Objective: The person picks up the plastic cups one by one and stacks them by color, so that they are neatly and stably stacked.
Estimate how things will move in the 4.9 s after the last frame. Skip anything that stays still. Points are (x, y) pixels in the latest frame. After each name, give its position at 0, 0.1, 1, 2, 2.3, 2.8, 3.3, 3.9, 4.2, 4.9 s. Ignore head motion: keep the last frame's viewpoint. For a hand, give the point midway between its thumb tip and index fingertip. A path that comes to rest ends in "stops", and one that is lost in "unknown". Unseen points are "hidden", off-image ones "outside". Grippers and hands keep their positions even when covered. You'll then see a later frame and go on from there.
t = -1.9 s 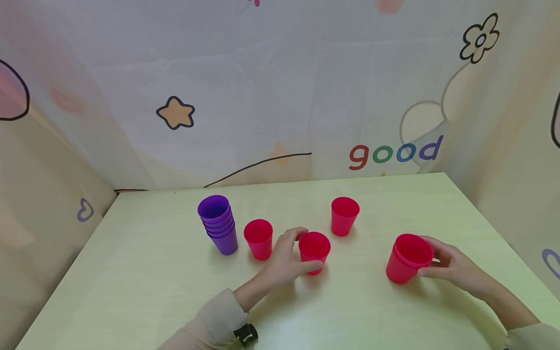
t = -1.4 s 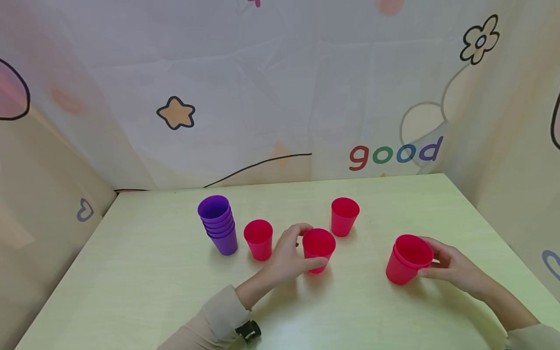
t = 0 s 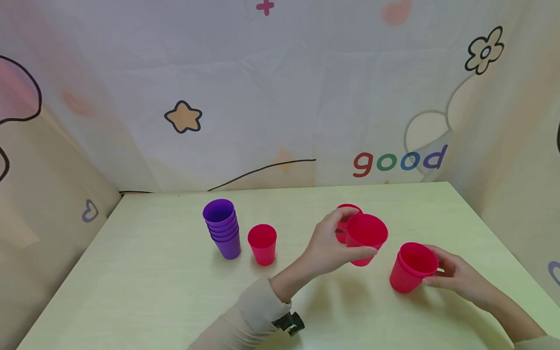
red plastic cup: (366, 238) (369, 237) (406, 224) (421, 239) (419, 245) (420, 249) stops
left hand: (363, 227) (367, 226) (401, 214) (414, 228) (411, 233) (412, 239) (413, 248) (392, 230) (367, 217) (345, 210)

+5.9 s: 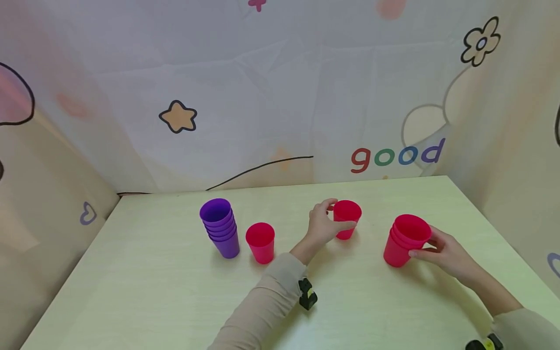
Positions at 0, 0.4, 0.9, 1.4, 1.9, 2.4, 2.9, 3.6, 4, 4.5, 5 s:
red plastic cup: (347, 219) (347, 219) (346, 216) (353, 212) (365, 208) (382, 199) (401, 193) (404, 206) (404, 212) (408, 214) (411, 221)
left hand: (344, 208) (345, 208) (344, 206) (349, 202) (362, 197) (377, 190) (394, 183) (397, 195) (396, 201) (399, 204) (403, 213)

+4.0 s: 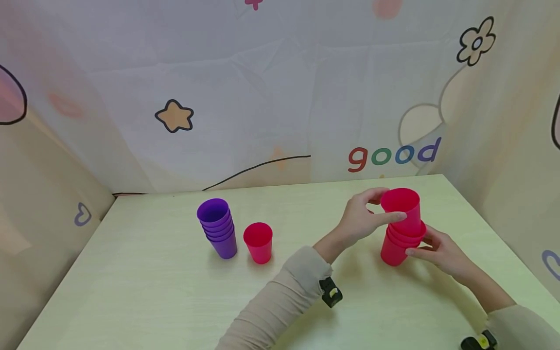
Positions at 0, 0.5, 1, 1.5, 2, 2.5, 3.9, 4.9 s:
red plastic cup: (402, 211) (405, 213) (408, 220) stops
left hand: (393, 200) (397, 203) (400, 212) (396, 214) (371, 215) (343, 222) (258, 234) (268, 233)
right hand: (399, 233) (399, 233) (399, 234) (398, 233) (399, 235) (413, 217) (414, 217) unknown

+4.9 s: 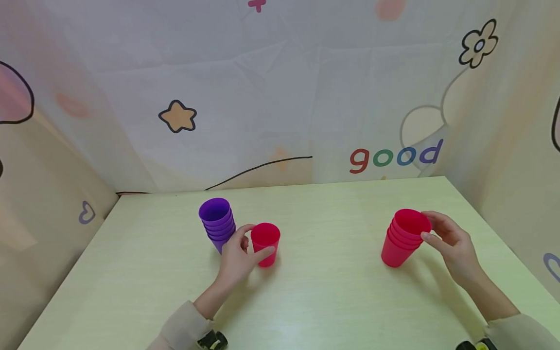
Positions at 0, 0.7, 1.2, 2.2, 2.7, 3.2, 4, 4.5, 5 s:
red plastic cup: (265, 244) (280, 240) (304, 223) (355, 200) (376, 191) (395, 193) (406, 205) (411, 214) (411, 219)
left hand: (269, 233) (283, 228) (305, 211) (351, 189) (368, 182) (385, 183) (399, 195) (403, 208) (380, 208)

